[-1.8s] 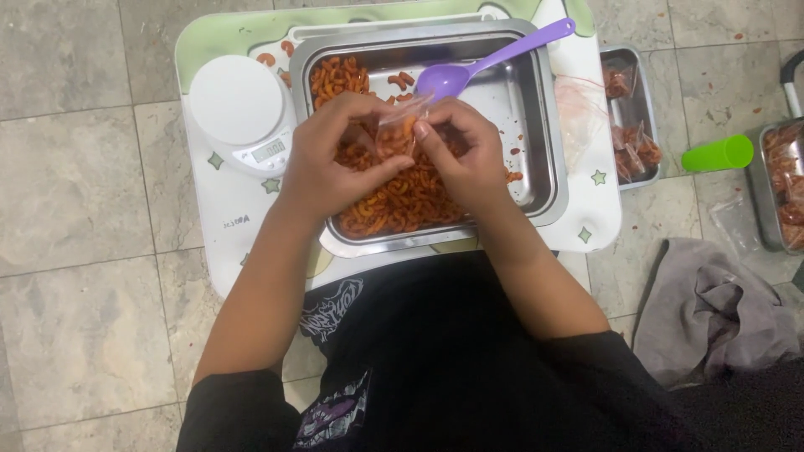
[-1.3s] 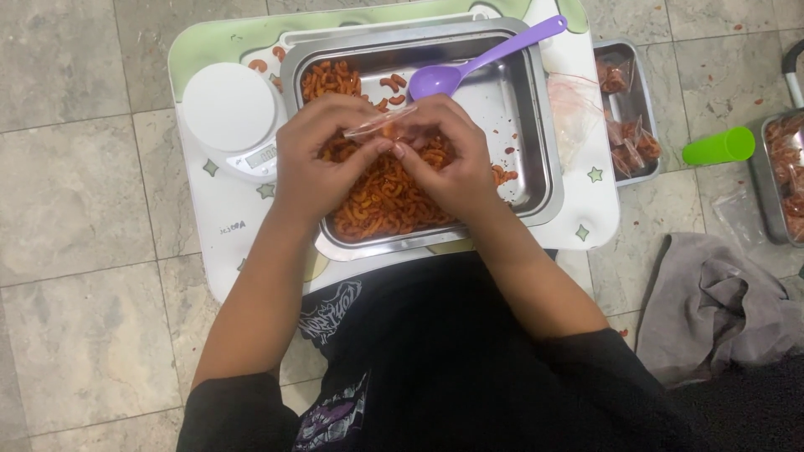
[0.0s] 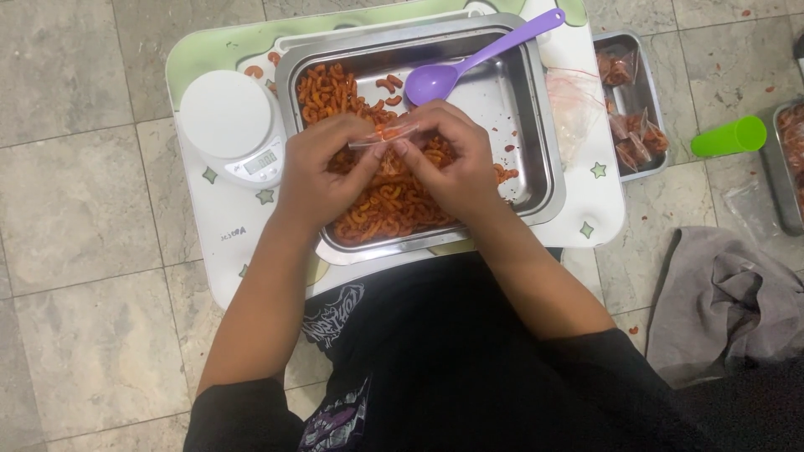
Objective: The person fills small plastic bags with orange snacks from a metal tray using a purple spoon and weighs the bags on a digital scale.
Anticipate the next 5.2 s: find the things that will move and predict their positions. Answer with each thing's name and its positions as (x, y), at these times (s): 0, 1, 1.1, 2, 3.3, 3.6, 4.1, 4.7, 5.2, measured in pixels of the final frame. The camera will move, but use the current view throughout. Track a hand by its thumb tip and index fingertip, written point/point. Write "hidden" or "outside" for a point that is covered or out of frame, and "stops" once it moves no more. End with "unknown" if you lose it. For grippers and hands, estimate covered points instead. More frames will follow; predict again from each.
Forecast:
small zip bag filled with orange snacks: (386, 143) (382, 153) (384, 145) (212, 104) (217, 104) (251, 108) (345, 149) (484, 109) (650, 138)
left hand: (386, 143)/(384, 144) (391, 142)/(391, 146) (381, 137)/(383, 139) (154, 73)/(144, 59) (164, 83)/(170, 85) (212, 69)/(214, 76) (315, 126)/(317, 125) (345, 142)/(353, 92) (374, 140)/(381, 107)
right hand: (390, 138)/(395, 134) (395, 138)/(392, 151) (394, 137)/(392, 140) (392, 150)/(398, 148) (403, 139)/(402, 158) (402, 138)/(401, 158) (388, 162)/(400, 106) (526, 81)/(513, 82) (676, 136)/(665, 138)

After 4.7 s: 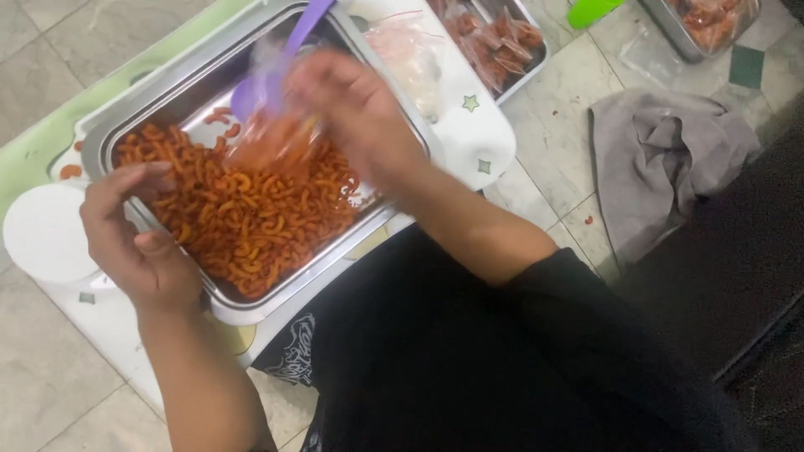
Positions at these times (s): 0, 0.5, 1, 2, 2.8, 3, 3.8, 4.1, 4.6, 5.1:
small zip bag filled with orange snacks: (274, 132) (506, 49) hidden hidden hidden hidden hidden hidden hidden hidden
left hand: (142, 240)/(141, 173) (180, 218)/(196, 164) (165, 220)/(184, 169) (171, 197)/(187, 178) (180, 191)/(194, 177) (178, 191)/(196, 176) (197, 196)/(208, 177) (180, 197)/(200, 185) (193, 197)/(205, 186) (197, 200)/(208, 189)
right hand: (297, 85)/(289, 90) (527, 36)/(520, 42) (509, 4)/(514, 6) (460, 13)/(468, 19) (454, 23)/(462, 0) outside (402, 61)/(412, 49) (411, 45)/(424, 36) (411, 49)/(415, 56) (430, 38)/(429, 43)

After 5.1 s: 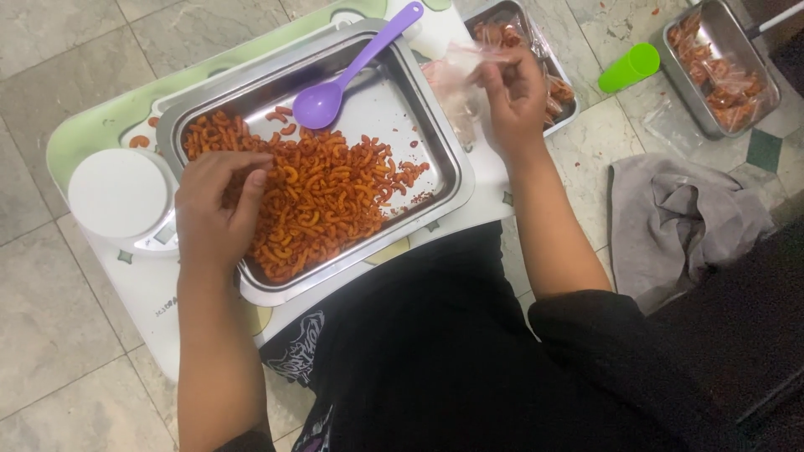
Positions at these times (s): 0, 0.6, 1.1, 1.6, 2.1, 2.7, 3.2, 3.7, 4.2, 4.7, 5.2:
small clear zip bag: (460, 73) (290, 154) (238, 178) (236, 179) (246, 171) (244, 177) (235, 179) (202, 168) (206, 165) (208, 163) (218, 162)
purple plastic spoon: (350, 73) (350, 73) (350, 73) (350, 73) (350, 73) (350, 73) (350, 73) (353, 72) (328, 104) (325, 109) (331, 85)
left hand: (261, 170)/(269, 164) (280, 212)/(221, 136) (259, 213)/(184, 138) (287, 189)/(217, 150) (247, 201)/(202, 134) (294, 204)/(240, 143) (292, 195)/(230, 140) (251, 171)/(187, 129) (242, 168)/(185, 127) (241, 163)/(188, 131) (255, 164)/(205, 135)
right hand: (485, 67)/(483, 72) (289, 170)/(310, 170) (239, 205)/(271, 195) (255, 208)/(251, 180) (276, 187)/(275, 176) (267, 205)/(267, 179) (273, 209)/(260, 180) (383, 54)/(384, 16) (355, 124)/(352, 101) (359, 99)/(354, 92) (402, 84)/(383, 66)

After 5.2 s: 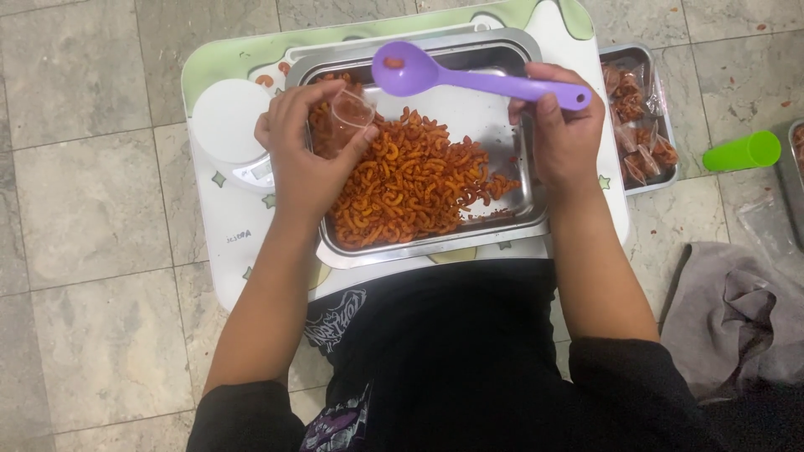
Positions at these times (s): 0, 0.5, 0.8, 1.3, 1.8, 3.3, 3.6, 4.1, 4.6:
small clear zip bag: (345, 119) (348, 117) (347, 115) (352, 119) (356, 117) (344, 115) (343, 113) (327, 124) (342, 128)
purple plastic spoon: (462, 79) (473, 79) (473, 95) (468, 77) (443, 81) (452, 102) (444, 104) (439, 108) (451, 103)
left hand: (377, 132)/(343, 91) (376, 129)/(345, 88) (372, 125)/(341, 82) (372, 122)/(347, 91) (377, 133)/(342, 86) (353, 120)/(339, 79) (342, 113)/(336, 84) (309, 117)/(323, 93) (335, 118)/(338, 99)
right hand: (542, 99)/(525, 76) (550, 94)/(531, 91) (522, 89)/(507, 93) (554, 86)/(528, 77) (532, 121)/(516, 105) (506, 96)/(488, 99) (501, 103)/(480, 104) (496, 107)/(476, 105) (510, 93)/(491, 93)

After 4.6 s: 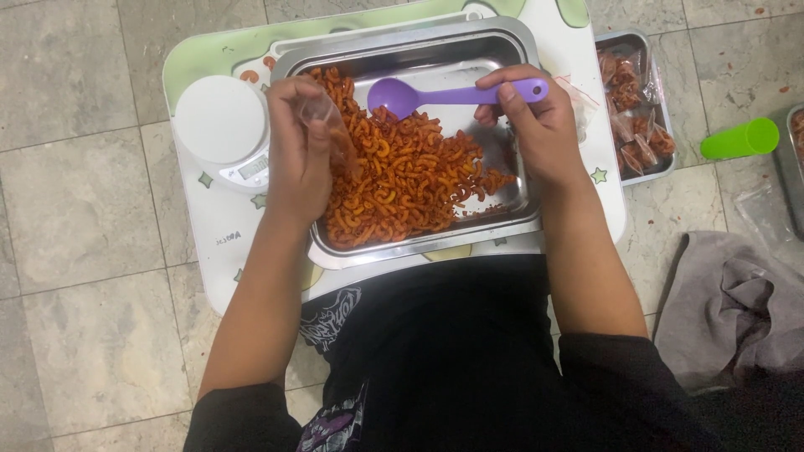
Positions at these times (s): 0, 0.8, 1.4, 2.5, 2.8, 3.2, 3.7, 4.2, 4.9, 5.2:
small clear zip bag: (327, 126) (338, 138) (336, 124) (334, 122) (331, 126) (346, 135) (334, 121) stops
purple plastic spoon: (441, 97) (450, 89) (442, 92) (455, 81) (445, 97) (451, 76) (459, 84) (442, 101) (445, 71) (458, 72)
left hand: (318, 116)/(322, 95) (358, 153)/(329, 92) (363, 145)/(326, 78) (351, 134)/(324, 75) (348, 129)/(325, 85) (376, 147)/(329, 81) (357, 136)/(318, 77) (352, 127)/(324, 83) (361, 136)/(322, 74) (358, 138)/(317, 74)
right hand: (502, 85)/(482, 85) (525, 75)/(503, 76) (501, 84)/(484, 85) (526, 74)/(506, 80) (511, 77)/(498, 85) (544, 93)/(523, 84) (525, 73)/(508, 82) (503, 84)/(487, 88) (534, 100)/(518, 88) (534, 84)/(515, 80)

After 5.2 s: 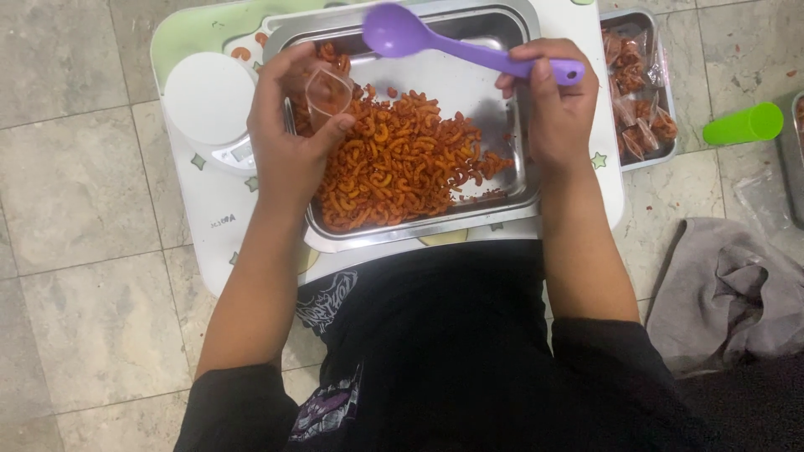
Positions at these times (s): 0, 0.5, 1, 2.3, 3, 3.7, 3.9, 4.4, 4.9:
purple plastic spoon: (456, 48) (450, 74) (431, 64) (448, 68) (453, 58) (456, 81) (462, 66) (463, 54) (463, 65)
left hand: (352, 116)/(309, 48) (353, 103)/(322, 62) (367, 114)/(316, 50) (354, 108)/(334, 67) (354, 108)/(334, 66) (347, 102)/(330, 73) (350, 103)/(319, 61) (367, 126)/(326, 65) (342, 101)/(313, 49)
right hand: (535, 61)/(516, 57) (529, 50)/(510, 60) (527, 88)/(506, 81) (533, 53)/(507, 55) (545, 63)/(522, 61) (537, 54)/(520, 63) (557, 48)/(530, 57) (566, 64)/(538, 59) (528, 46)/(513, 58)

